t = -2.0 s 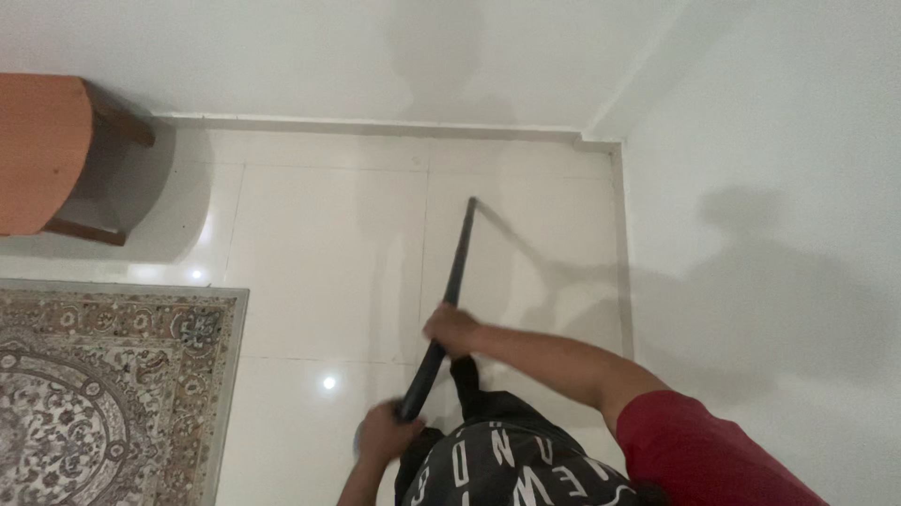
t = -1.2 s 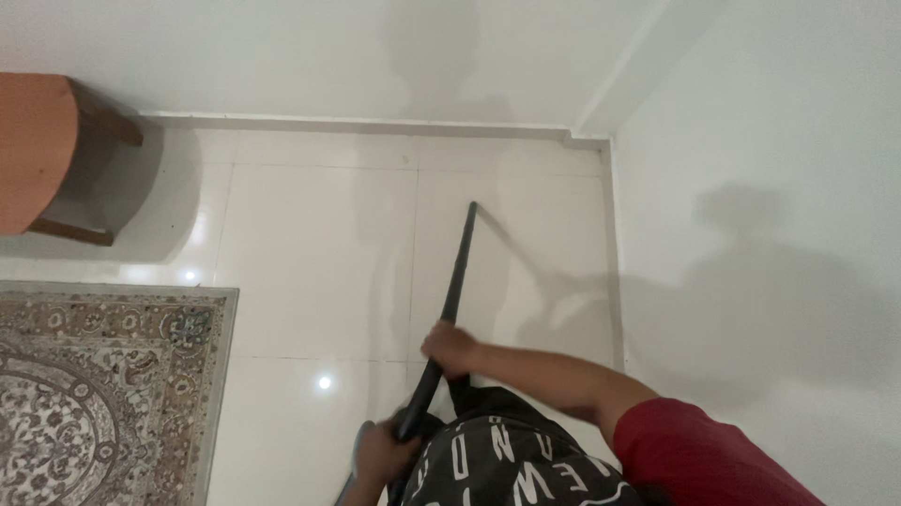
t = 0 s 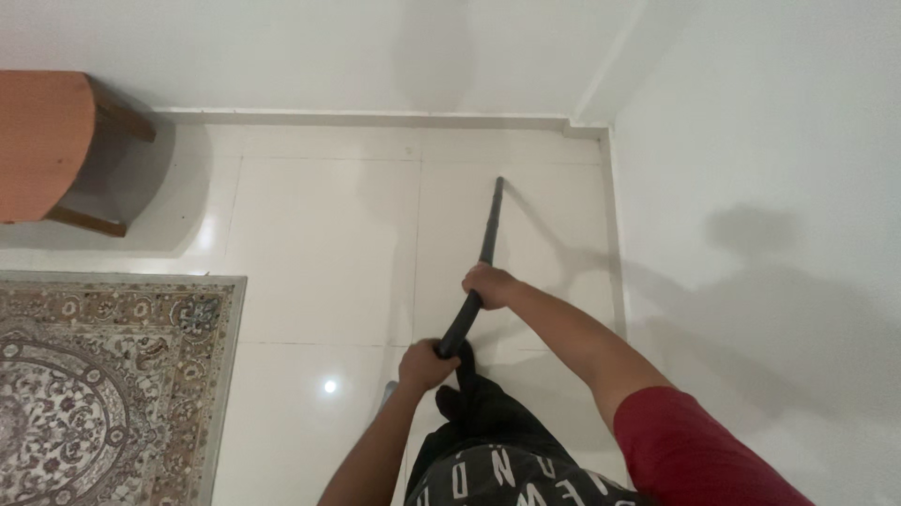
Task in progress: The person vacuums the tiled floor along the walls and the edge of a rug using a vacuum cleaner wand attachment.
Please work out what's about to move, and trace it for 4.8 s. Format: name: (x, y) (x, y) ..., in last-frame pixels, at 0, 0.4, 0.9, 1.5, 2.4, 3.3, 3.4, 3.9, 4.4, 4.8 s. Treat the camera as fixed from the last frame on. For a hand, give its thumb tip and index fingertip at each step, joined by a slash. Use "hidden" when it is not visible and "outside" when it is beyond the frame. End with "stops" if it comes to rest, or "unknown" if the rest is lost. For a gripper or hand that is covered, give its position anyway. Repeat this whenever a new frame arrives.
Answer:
black vacuum wand with grey hose: (487, 256) (453, 325) (474, 274) (467, 331) (486, 323) (506, 311) (508, 288) (508, 206) (489, 186) (461, 162)
left hand: (455, 366)/(445, 356) (400, 466)/(395, 451) (439, 384)/(429, 375) (425, 472)/(420, 455) (445, 471)/(440, 451) (465, 452)/(451, 434) (470, 424)/(456, 412) (492, 301)/(487, 298) (482, 243)/(476, 248) (448, 211)/(473, 194)
right hand: (477, 302)/(477, 299) (443, 391)/(438, 385) (466, 319)/(463, 316) (456, 399)/(453, 395) (477, 392)/(471, 386) (493, 383)/(489, 376) (496, 355)/(491, 348) (505, 252)/(513, 228) (454, 274)/(470, 258) (436, 249)/(456, 241)

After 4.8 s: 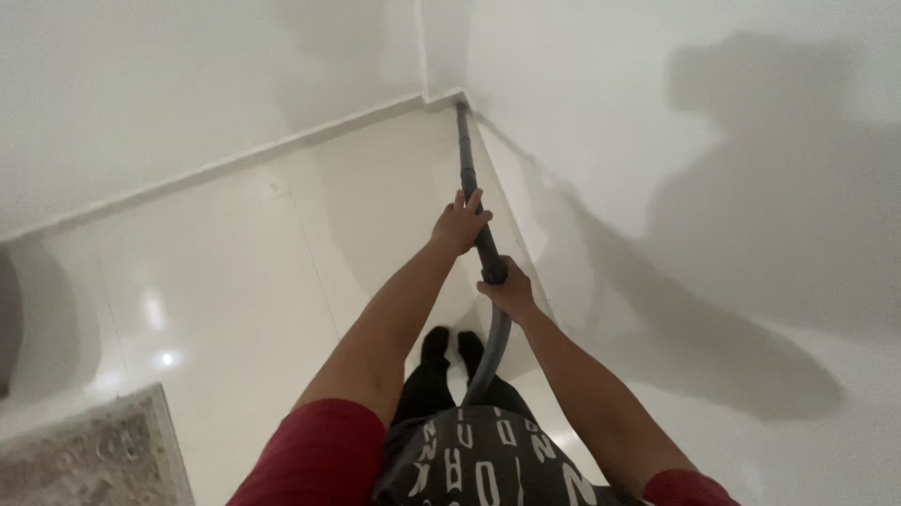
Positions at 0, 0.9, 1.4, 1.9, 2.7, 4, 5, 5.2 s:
black vacuum wand with grey hose: (470, 186) (484, 277) (465, 186) (501, 262) (506, 274) (467, 193) (422, 214) (421, 205)
left hand: (468, 236)/(488, 213) (507, 351)/(514, 348) (482, 235)/(485, 233) (522, 322)/(536, 318) (527, 336)/(527, 330) (476, 234)/(484, 230) (434, 256)/(440, 254) (432, 248)/(438, 245)
right hand: (473, 280)/(486, 265) (519, 410)/(530, 401) (492, 292)/(505, 290) (536, 392)/(550, 385) (538, 405)/(552, 402) (485, 294)/(497, 293) (445, 319)/(457, 316) (441, 313)/(453, 312)

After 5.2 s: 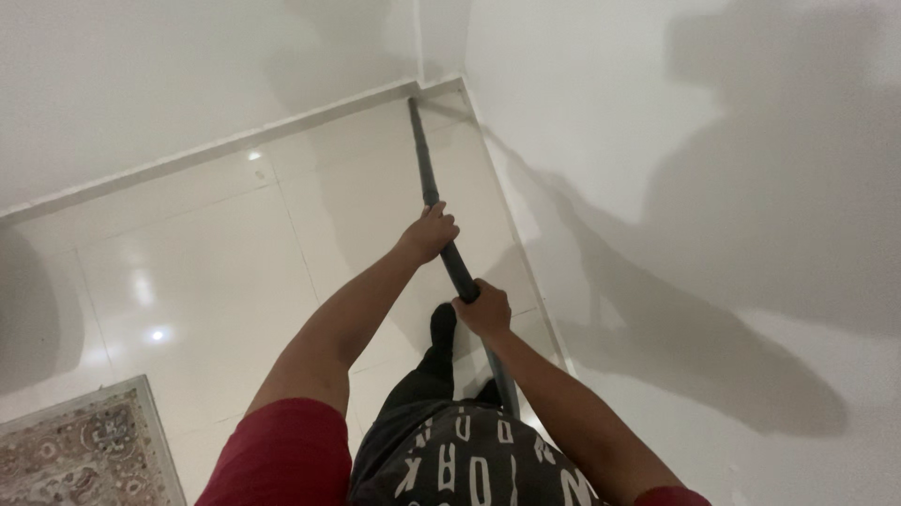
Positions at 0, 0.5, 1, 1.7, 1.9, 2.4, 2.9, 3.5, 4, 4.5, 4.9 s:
black vacuum wand with grey hose: (431, 194) (452, 205) (481, 255) (497, 253) (496, 253) (480, 228) (477, 201) (479, 196) (469, 231) (467, 214) (464, 202)
left hand: (441, 236)/(447, 234) (463, 249)/(468, 245) (498, 307)/(511, 296) (518, 303)/(530, 293) (514, 306)/(527, 296) (496, 271)/(504, 269) (494, 246)/(501, 244) (496, 242)/(503, 237) (490, 280)/(498, 272) (486, 259)/(495, 252) (480, 244)/(488, 240)
right hand: (455, 300)/(466, 299) (480, 311)/(490, 305) (514, 373)/(523, 367) (537, 375)/(544, 373) (532, 377)/(542, 372) (515, 337)/(523, 338) (508, 313)/(516, 310) (509, 307)/(516, 305) (512, 348)/(522, 338) (503, 322)/(513, 317) (497, 309)/(507, 304)

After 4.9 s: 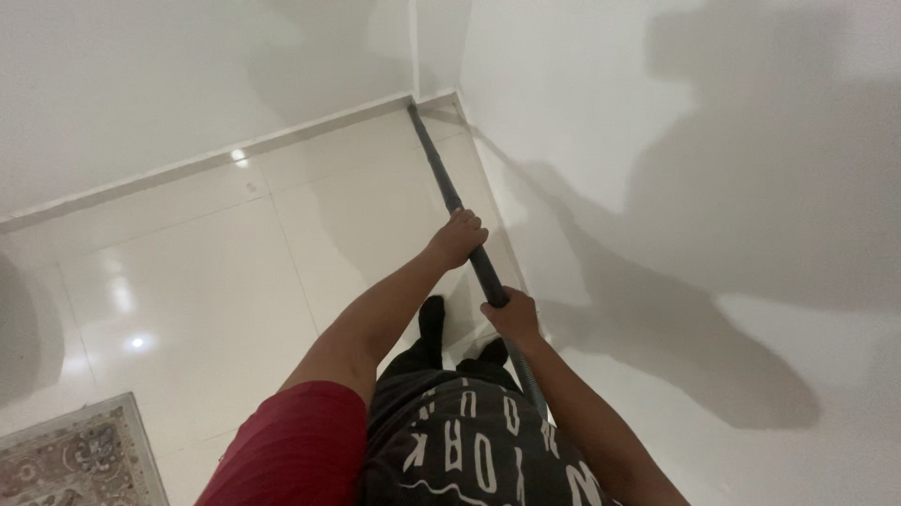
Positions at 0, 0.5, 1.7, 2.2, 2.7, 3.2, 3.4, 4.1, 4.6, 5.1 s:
black vacuum wand with grey hose: (452, 201) (465, 240) (448, 195) (437, 224) (442, 221) (437, 201) (448, 217) (442, 226) (431, 213) (437, 230)
left hand: (468, 243)/(475, 239) (487, 287)/(497, 279) (468, 243)/(473, 239) (457, 267)/(463, 264) (464, 262)/(469, 257) (457, 243)/(463, 240) (468, 261)/(473, 256) (467, 271)/(472, 265) (456, 257)/(461, 254) (464, 273)/(468, 268)
right hand: (483, 308)/(494, 303) (504, 355)/(511, 352) (481, 303)/(488, 304) (474, 330)/(481, 329) (483, 324)/(492, 329) (472, 300)/(480, 303) (487, 321)/(495, 324) (489, 333)/(495, 333) (475, 316)/(483, 318) (487, 336)/(495, 337)

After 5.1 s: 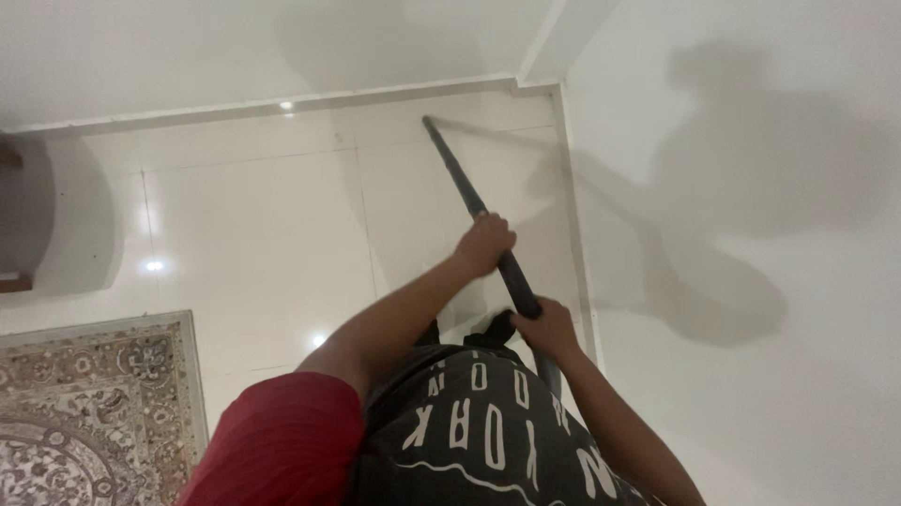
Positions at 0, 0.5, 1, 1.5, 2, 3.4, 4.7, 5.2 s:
black vacuum wand with grey hose: (476, 207) (475, 220) (470, 207) (457, 193) (466, 226) (444, 212) (460, 219) (455, 200)
left hand: (496, 254)/(501, 249) (499, 265)/(504, 259) (492, 253)/(498, 250) (478, 240)/(485, 236) (491, 277)/(496, 271) (463, 256)/(470, 253) (480, 263)/(484, 259) (474, 249)/(479, 243)
right hand: (514, 319)/(522, 322) (521, 332)/(525, 332) (512, 318)/(519, 319) (497, 305)/(506, 302) (512, 342)/(518, 332) (482, 320)/(492, 320) (499, 326)/(506, 330) (495, 308)/(500, 309)

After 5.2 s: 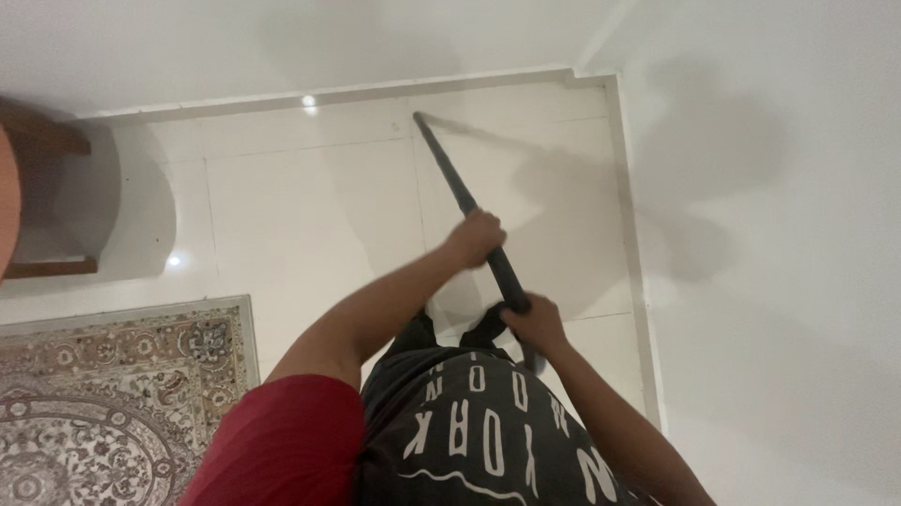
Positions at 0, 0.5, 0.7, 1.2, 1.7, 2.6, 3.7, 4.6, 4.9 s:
black vacuum wand with grey hose: (466, 204) (450, 186) (460, 202) (451, 194) (466, 222) (450, 194) (446, 199) (460, 226) (448, 179)
left hand: (484, 253)/(489, 247) (469, 232)/(475, 229) (479, 249)/(484, 246) (471, 239)/(476, 237) (490, 270)/(495, 263) (468, 235)/(472, 236) (463, 243)/(468, 240) (483, 271)/(487, 267) (468, 228)/(472, 228)
right hand: (505, 313)/(510, 313) (487, 293)/(495, 292) (499, 310)/(505, 308) (488, 300)/(496, 299) (511, 336)/(518, 332) (485, 298)/(494, 293) (481, 301)/(489, 308) (499, 334)/(505, 326) (484, 290)/(491, 287)

